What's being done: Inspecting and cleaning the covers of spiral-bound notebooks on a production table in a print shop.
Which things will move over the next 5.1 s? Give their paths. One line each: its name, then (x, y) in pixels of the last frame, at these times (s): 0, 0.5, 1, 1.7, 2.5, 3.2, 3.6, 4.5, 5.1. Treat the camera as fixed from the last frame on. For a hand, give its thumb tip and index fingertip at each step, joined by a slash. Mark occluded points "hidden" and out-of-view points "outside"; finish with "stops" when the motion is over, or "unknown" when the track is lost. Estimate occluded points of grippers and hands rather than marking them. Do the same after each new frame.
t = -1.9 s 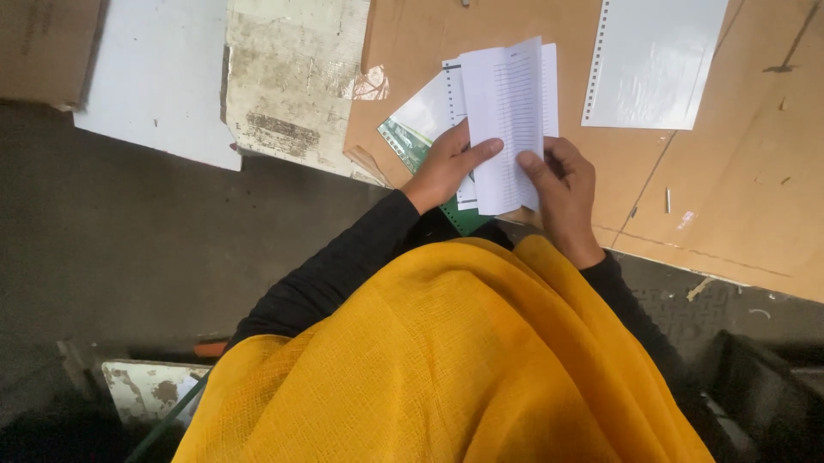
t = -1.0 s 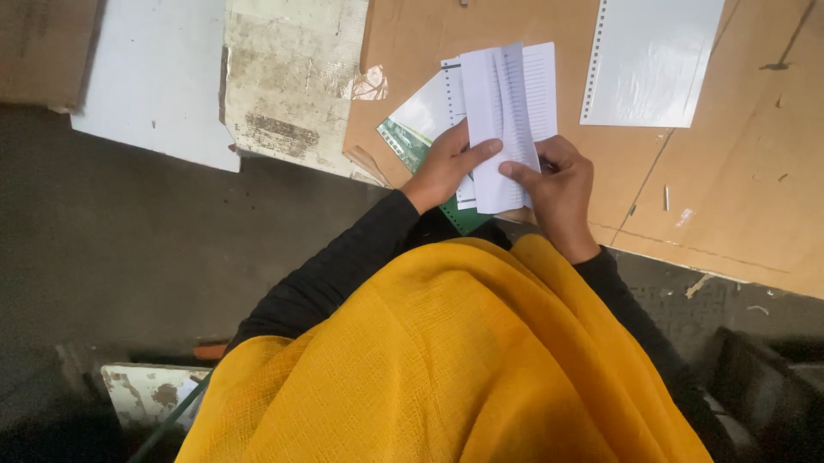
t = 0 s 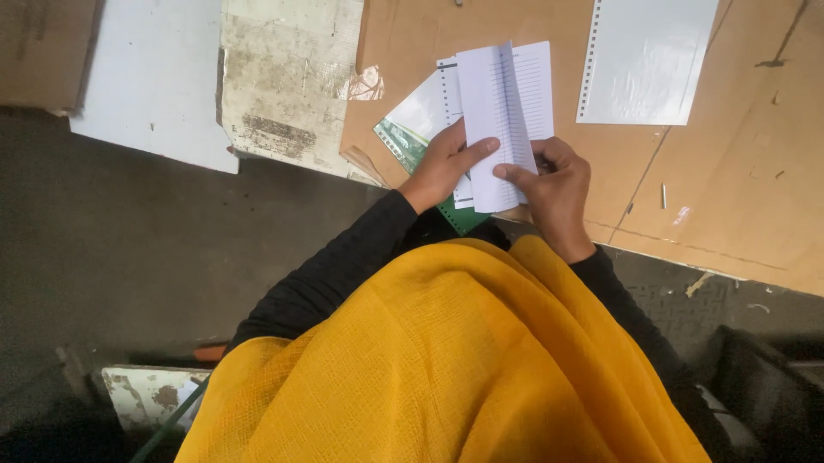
stack of punched notebook pages: (493, 127) (489, 131) (457, 143) (449, 142) (567, 158) (622, 154) (626, 152) (609, 167) (519, 157)
small batch of lined sheets: (533, 103) (531, 115) (544, 78) outside outside outside outside hidden hidden
green and white notebook cover: (417, 129) (417, 129) (417, 129) (417, 129) (417, 129) (417, 129) (417, 129) (464, 156) (298, 87)
left hand: (500, 138)/(502, 123) (497, 139)/(495, 116) (470, 140)/(471, 125) (461, 139)/(468, 126) (527, 84)/(502, 53) (562, 133)/(555, 112) (561, 127)/(559, 112) (442, 155)/(403, 104) (233, 120)/(212, 102)
right hand: (486, 165)/(510, 149) (520, 157)/(561, 120) (593, 99)/(596, 81) outside (586, 198)/(595, 166) (624, 163)/(677, 166) (631, 154)/(672, 159) (632, 191)/(652, 162) (550, 170)/(571, 154)

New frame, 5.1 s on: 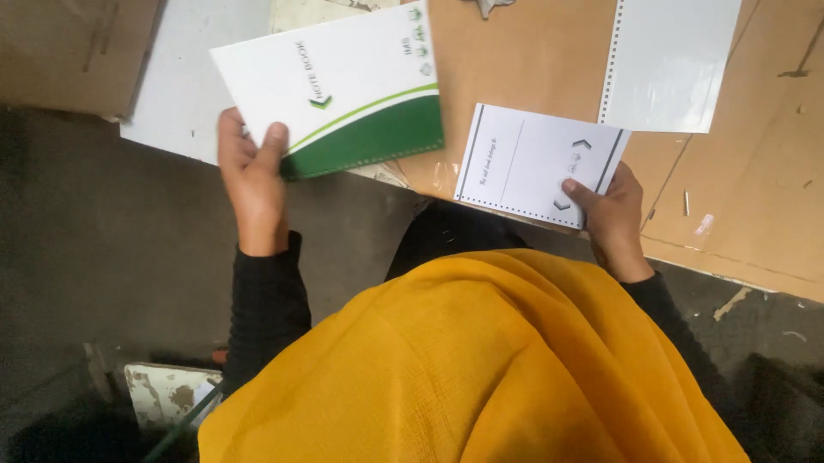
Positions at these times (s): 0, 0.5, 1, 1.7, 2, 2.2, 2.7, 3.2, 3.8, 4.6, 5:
green and white notebook cover: (337, 93) (529, 163) (535, 161) (535, 161) (538, 161) (538, 159) (536, 164) stops
left hand: (277, 122)/(260, 106) (452, 157)/(458, 147) (464, 170)/(461, 147) (462, 172)/(456, 146) (464, 177)/(458, 146) (463, 174)/(457, 142) (463, 183)/(456, 149) (461, 182)/(458, 149) (460, 184)/(453, 150) (467, 182)/(447, 149) (480, 176)/(453, 154)
right hand: (568, 178)/(588, 163) (618, 188)/(608, 173) (596, 188)/(604, 173) (595, 189)/(603, 175) (596, 189)/(608, 173) (596, 187)/(609, 172) (592, 190)/(604, 174) (589, 190)/(604, 176) (586, 194)/(604, 177) (586, 187)/(620, 160) (580, 194)/(609, 169)

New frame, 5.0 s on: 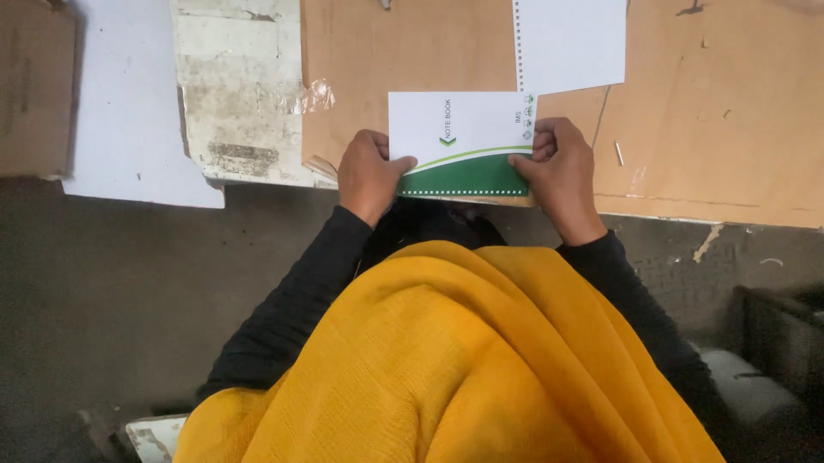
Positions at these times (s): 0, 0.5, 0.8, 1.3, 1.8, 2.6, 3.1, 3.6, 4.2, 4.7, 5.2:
glossy white punched cover: (570, 32) (570, 32) (568, 21) (588, 18) (647, 60) (655, 99) (631, 143) (634, 148) (591, 162) (550, 157) (546, 150)
left hand: (415, 162)/(385, 146) (412, 163)/(392, 149) (416, 160)/(400, 148) (417, 161)/(402, 150) (414, 163)/(401, 144) (414, 161)/(399, 142) (415, 159)/(400, 143) (414, 148)/(398, 131) (412, 155)/(402, 139) stops
right hand: (515, 161)/(536, 130) (515, 160)/(536, 130) (570, 62)/(629, 35) (612, 53)/(644, 45) (711, 75)/(718, 58) (741, 100)/(744, 131) (711, 120)/(733, 136) (714, 125)/(710, 145) (656, 131)/(672, 160) (606, 128)/(595, 139) (578, 115)/(569, 109)

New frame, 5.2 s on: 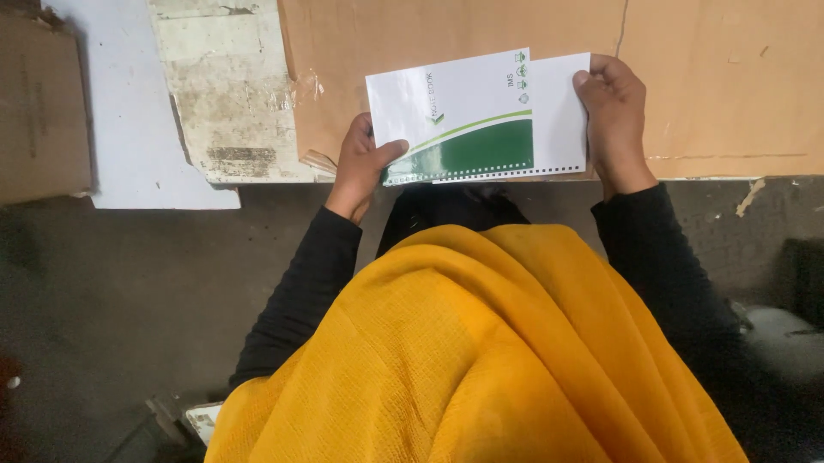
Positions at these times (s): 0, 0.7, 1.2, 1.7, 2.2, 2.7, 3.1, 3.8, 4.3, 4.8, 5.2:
green and white notebook cover: (452, 117) (451, 116) (451, 117) (453, 117) (382, 126) (384, 128) hidden hidden hidden hidden hidden
glossy white punched cover: (547, 118) (554, 113) (552, 111) (676, 50) (470, 118) (466, 110) (456, 116) stops
left hand: (404, 143)/(389, 121) (406, 143)/(390, 117) (405, 144)/(390, 118) (407, 143)/(390, 118) (411, 143)/(393, 120) (377, 127)/(394, 117) (374, 127)/(392, 119) (387, 130)/(390, 111) stops
right hand: (583, 75)/(572, 69) (586, 97)/(569, 81) (575, 96)/(561, 80) (764, 64)/(787, 40) (535, 99)/(548, 73) (527, 99)/(540, 74) (516, 100)/(529, 73) (509, 98)/(525, 70) (503, 107)/(527, 71) (509, 113)/(534, 89) (629, 103)/(624, 101)

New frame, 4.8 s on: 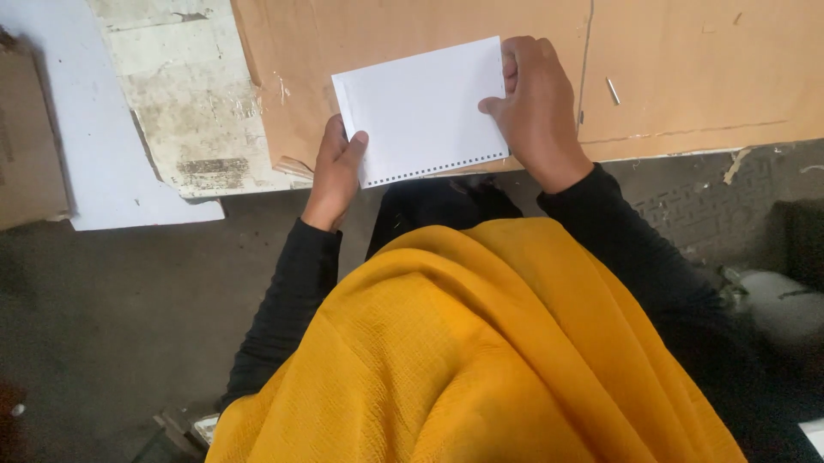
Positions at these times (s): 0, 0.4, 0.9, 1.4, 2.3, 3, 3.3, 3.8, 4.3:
glossy white punched cover: (424, 112) (425, 113) (439, 130) stops
small metal pin: (613, 91) (602, 85) (572, 123) (532, 173) (514, 172) (522, 164) (519, 163) (522, 165) (521, 171)
left hand: (360, 131)/(363, 120) (361, 131)/(364, 118) (375, 151)/(371, 135) stops
right hand: (483, 102)/(506, 75) (604, 83)/(599, 81) (575, 135)/(570, 119) (533, 181)/(538, 172) (514, 178)/(526, 160) (525, 169)/(533, 146) (525, 161)/(541, 140) (525, 167)/(545, 152) (525, 175)/(537, 155)

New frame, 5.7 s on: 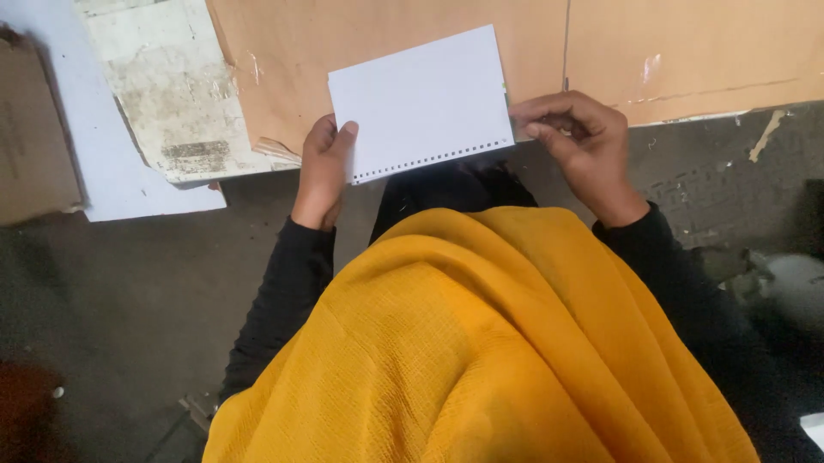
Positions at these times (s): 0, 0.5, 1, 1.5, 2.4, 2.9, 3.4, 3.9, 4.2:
right hand: (517, 126)/(515, 113) (527, 130)/(539, 111) (511, 142)/(513, 117) (514, 128)/(516, 109) (509, 137)/(509, 117) (506, 137)/(509, 130) (502, 145)/(506, 140) (497, 142)/(503, 140) (496, 138)/(499, 137)

